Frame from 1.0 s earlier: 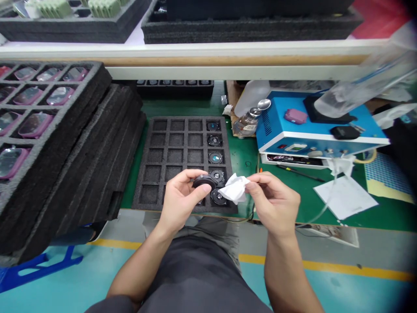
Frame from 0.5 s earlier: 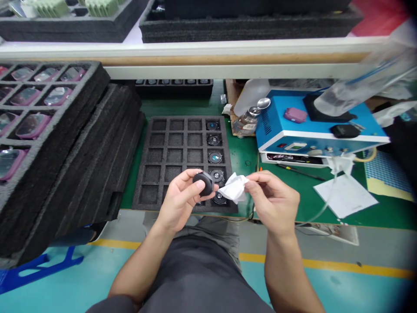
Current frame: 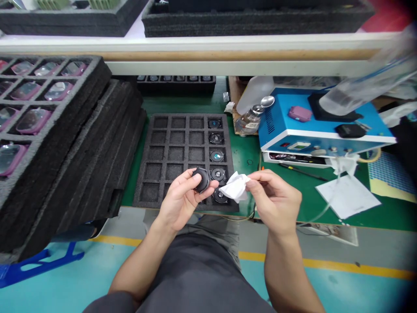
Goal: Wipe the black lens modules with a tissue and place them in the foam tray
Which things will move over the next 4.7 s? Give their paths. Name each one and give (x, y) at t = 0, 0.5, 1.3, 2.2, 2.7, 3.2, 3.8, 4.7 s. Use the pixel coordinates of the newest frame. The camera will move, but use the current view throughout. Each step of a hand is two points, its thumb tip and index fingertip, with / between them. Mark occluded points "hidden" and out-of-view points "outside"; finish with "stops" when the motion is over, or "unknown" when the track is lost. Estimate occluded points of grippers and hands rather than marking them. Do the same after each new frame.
black round lens module: (201, 180) (198, 178) (231, 176) (210, 177) (207, 174) (204, 174) (207, 176) (208, 178)
crumpled white tissue: (235, 187) (239, 186) (247, 164) (234, 168) (231, 173) (239, 175) (228, 167) (226, 175)
left hand: (202, 176)/(201, 174) (197, 174)/(197, 175) (239, 177)/(229, 172) (218, 178)/(210, 173) (213, 176)/(202, 172) (208, 173)/(200, 170) (215, 177)/(206, 172) (213, 180)/(209, 175)
right hand: (246, 182)/(245, 182) (251, 179)/(251, 180) (280, 176)/(277, 170) (223, 179)/(219, 178) (226, 180)/(220, 179) (249, 170)/(244, 171) (217, 177)/(212, 175) (226, 181)/(219, 176)

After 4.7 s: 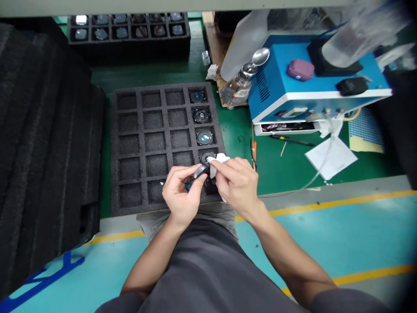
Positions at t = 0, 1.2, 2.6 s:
black round lens module: (198, 173) (195, 178) (163, 196)
crumpled white tissue: (218, 163) (224, 175) (253, 162)
left hand: (205, 174)/(199, 168) (203, 178)/(193, 180) (163, 190)/(163, 179)
right hand: (219, 171)/(210, 166) (237, 160)/(226, 158) (291, 164)/(304, 148)

